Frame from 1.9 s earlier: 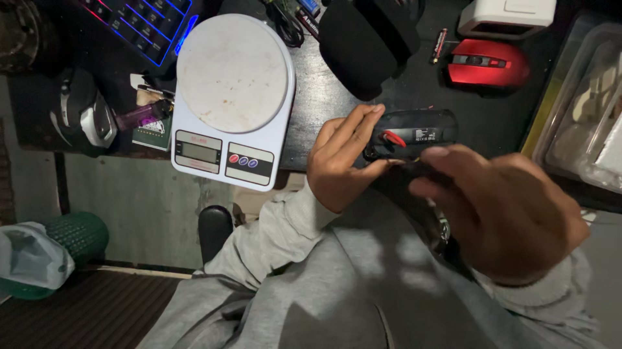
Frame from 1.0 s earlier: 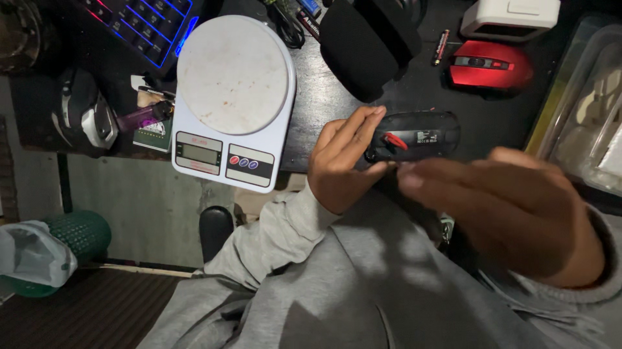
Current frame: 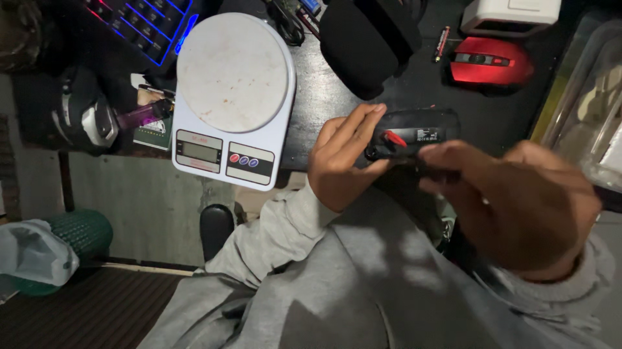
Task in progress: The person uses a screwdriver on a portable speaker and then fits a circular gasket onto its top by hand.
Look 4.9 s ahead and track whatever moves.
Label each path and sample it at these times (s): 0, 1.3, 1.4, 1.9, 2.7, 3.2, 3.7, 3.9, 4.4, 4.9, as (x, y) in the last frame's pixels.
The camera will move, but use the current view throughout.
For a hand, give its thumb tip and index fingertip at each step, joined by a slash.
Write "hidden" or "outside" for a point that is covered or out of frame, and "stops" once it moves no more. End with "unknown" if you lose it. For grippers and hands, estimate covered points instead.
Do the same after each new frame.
black and yellow screwdriver: (428, 172) (422, 171) (433, 164) (429, 182) (422, 176) (426, 188) (597, 186) (603, 104) (449, 103) (486, 110)
left hand: (387, 156)/(380, 106) (399, 157)/(379, 105) (401, 160)/(381, 107) (398, 163)/(383, 106) (393, 163)/(382, 106) (388, 165)/(380, 106) (397, 161)/(380, 106) (392, 163)/(373, 105) (386, 166)/(367, 106) (388, 150)/(372, 103)
right hand: (429, 179)/(436, 151) (419, 177)/(431, 153) (431, 170)/(453, 144) (430, 198)/(423, 145) (445, 188)/(425, 153) (445, 178)/(423, 161) (437, 176)/(444, 148) (510, 123)/(532, 87) (449, 117)/(457, 98) (405, 158)/(445, 106)

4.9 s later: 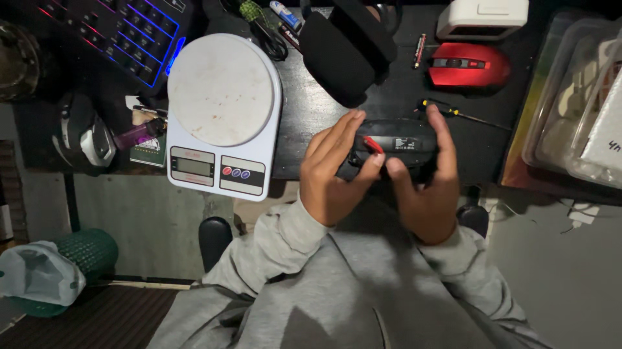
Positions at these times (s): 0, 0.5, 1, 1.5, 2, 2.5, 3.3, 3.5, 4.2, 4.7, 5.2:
black portable speaker with red loop: (395, 143) (402, 145) (398, 145) (398, 136) (399, 128) (406, 122) (408, 122) (405, 123) (410, 151) (398, 132) (398, 128)
left hand: (377, 156)/(358, 112) (371, 167)/(357, 112) (376, 167)/(360, 118) (382, 182)/(352, 127) (379, 174)/(367, 140) (372, 173)/(377, 137) (368, 165)/(372, 129) (365, 162)/(372, 129) (407, 197)/(387, 129) (372, 156)/(360, 130) (370, 148)/(360, 122)
right hand: (393, 163)/(428, 112) (423, 166)/(450, 114) (404, 172)/(440, 125) (427, 147)/(448, 109) (433, 136)/(432, 127) (377, 145)/(430, 110) (373, 151)/(432, 122) (381, 148)/(432, 120) (454, 166)/(455, 127) (417, 156)/(431, 100) (393, 155)/(434, 95)

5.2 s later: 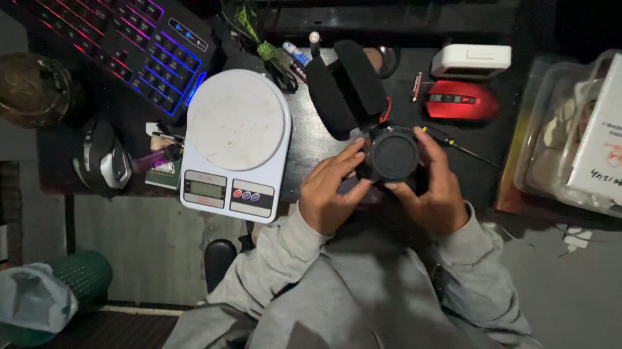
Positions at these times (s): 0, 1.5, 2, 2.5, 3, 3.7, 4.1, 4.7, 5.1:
right hand: (387, 183)/(422, 131) (384, 182)/(405, 149) (383, 181)/(405, 150) (382, 180)/(405, 149) (383, 180)/(406, 149) (396, 190)/(419, 124) (401, 179)/(416, 129) (397, 182)/(416, 132) (396, 194)/(420, 131)

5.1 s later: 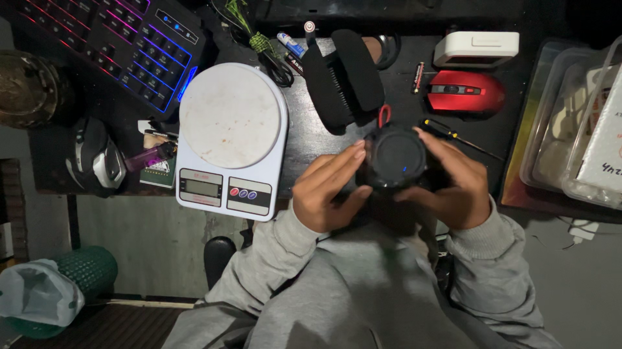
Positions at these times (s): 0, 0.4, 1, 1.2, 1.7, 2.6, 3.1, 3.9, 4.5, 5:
black portable speaker with red loop: (395, 160) (399, 161) (404, 162) (404, 162) (404, 163) (403, 162) (406, 161) (403, 174) (403, 177) (402, 165)
left hand: (367, 187)/(361, 150) (363, 198)/(363, 155) (378, 203)/(373, 165) (379, 204)/(374, 165) (380, 205)/(375, 165) (380, 203)/(374, 166) (374, 202)/(370, 159) (372, 229)/(375, 175) (380, 225)/(375, 170) (371, 212)/(374, 164)
right hand: (394, 194)/(419, 129) (419, 164)/(432, 112) (440, 145)/(419, 134) (440, 144)/(417, 139) (438, 144)/(416, 140) (438, 143)/(416, 139) (432, 160)/(434, 119) (436, 161)/(425, 131) (435, 148)/(414, 158) (433, 156)/(427, 131)

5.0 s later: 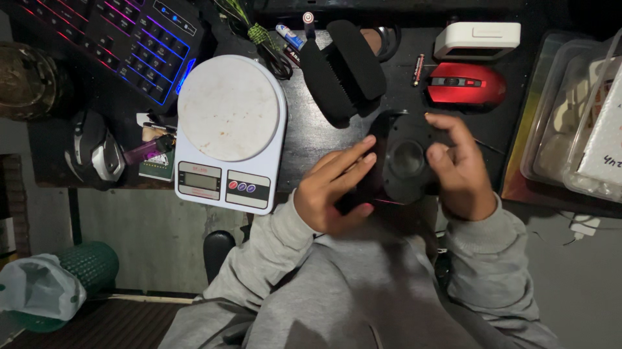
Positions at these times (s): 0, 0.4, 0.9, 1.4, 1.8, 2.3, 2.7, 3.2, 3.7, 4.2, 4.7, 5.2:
black portable speaker with red loop: (400, 159) (398, 155) (393, 164) (391, 160) (388, 151) (385, 151) (384, 149) (391, 146) (390, 153) (393, 126) (386, 152) (378, 151)
black fabric speaker sleeve: (343, 72) (343, 72) (343, 72) (343, 72) (343, 72) (343, 72) (349, 64) (344, 66) (454, 77) (343, 232) (289, 155) (281, 137)
left hand: (369, 206)/(372, 157) (374, 187)/(360, 156) (364, 184)/(353, 163) (366, 183)/(354, 157) (363, 175)/(350, 150) (360, 177)/(347, 131) (357, 172)/(351, 122) (355, 171)/(355, 126) (349, 167)/(338, 130) (373, 242)/(257, 175) (289, 176)/(238, 102) (269, 157)/(233, 103)
right hand: (432, 149)/(426, 124) (404, 185)/(435, 126) (397, 192)/(416, 131) (394, 186)/(414, 127) (394, 184)/(412, 116) (413, 172)/(430, 98) (381, 60)/(398, 8) (338, 92)/outside (385, 122)/outside (373, 252)/(387, 195) (403, 193)/(378, 98) (374, 195)/(370, 109)

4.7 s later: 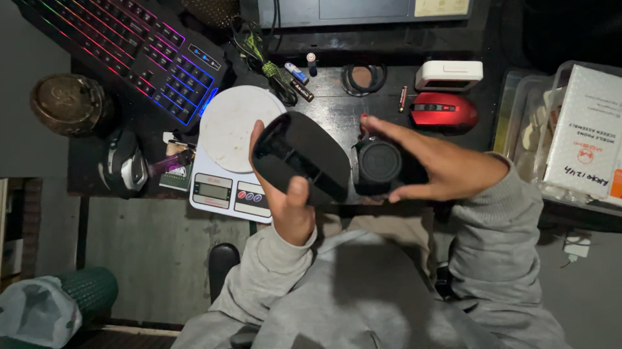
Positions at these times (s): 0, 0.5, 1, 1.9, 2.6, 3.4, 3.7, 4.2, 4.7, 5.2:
black portable speaker with red loop: (377, 166) (371, 167) (373, 172) (387, 173) (385, 187) (391, 190) (408, 179) (402, 182) (398, 186) (397, 184)
black fabric speaker sleeve: (301, 158) (295, 148) (300, 141) (313, 143) (320, 148) (337, 155) (349, 154) (343, 161) (340, 164) (339, 166)
left hand: (300, 179)/(258, 126) (283, 167)/(253, 128) (280, 155)/(255, 126) (301, 151)/(290, 126) (311, 156)/(296, 128) (347, 185)/(305, 139) (346, 178)/(317, 133) (316, 182)/(319, 138) (311, 186)/(324, 141) (326, 192)/(333, 143)
right hand: (393, 203)/(370, 124) (370, 208)/(364, 134) (365, 197)/(385, 140) (368, 198)/(412, 151) (374, 201)/(400, 164) (373, 204)/(415, 170) (400, 188)/(431, 156) (406, 193)/(420, 158) (422, 193)/(407, 177) (415, 194)/(413, 178)

